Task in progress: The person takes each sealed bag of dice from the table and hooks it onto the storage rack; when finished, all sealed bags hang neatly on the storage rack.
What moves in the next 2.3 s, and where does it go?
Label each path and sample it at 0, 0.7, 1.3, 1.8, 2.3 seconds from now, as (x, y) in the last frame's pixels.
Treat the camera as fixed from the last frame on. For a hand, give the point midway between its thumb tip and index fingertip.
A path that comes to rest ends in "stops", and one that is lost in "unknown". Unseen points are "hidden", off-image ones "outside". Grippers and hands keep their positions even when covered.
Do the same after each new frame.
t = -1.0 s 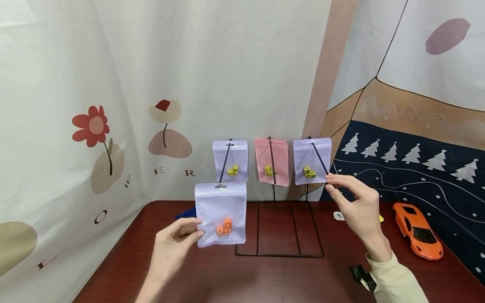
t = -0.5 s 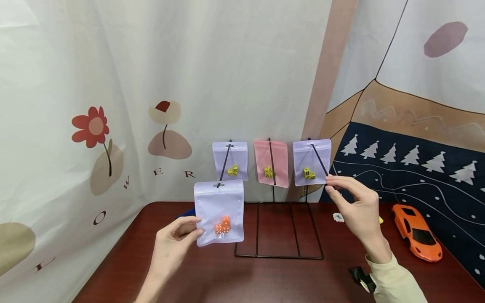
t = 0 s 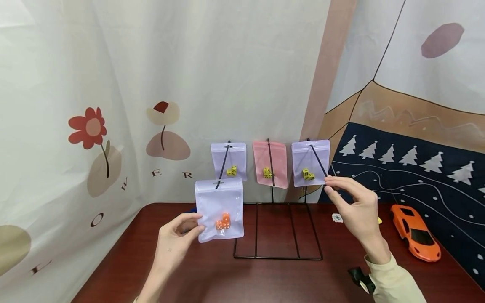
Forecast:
lavender sealed bag of orange dice: (220, 210) (219, 199) (224, 192) (227, 186) (228, 178)
left hand: (196, 222) (198, 212) (203, 204) (207, 196) (209, 187)

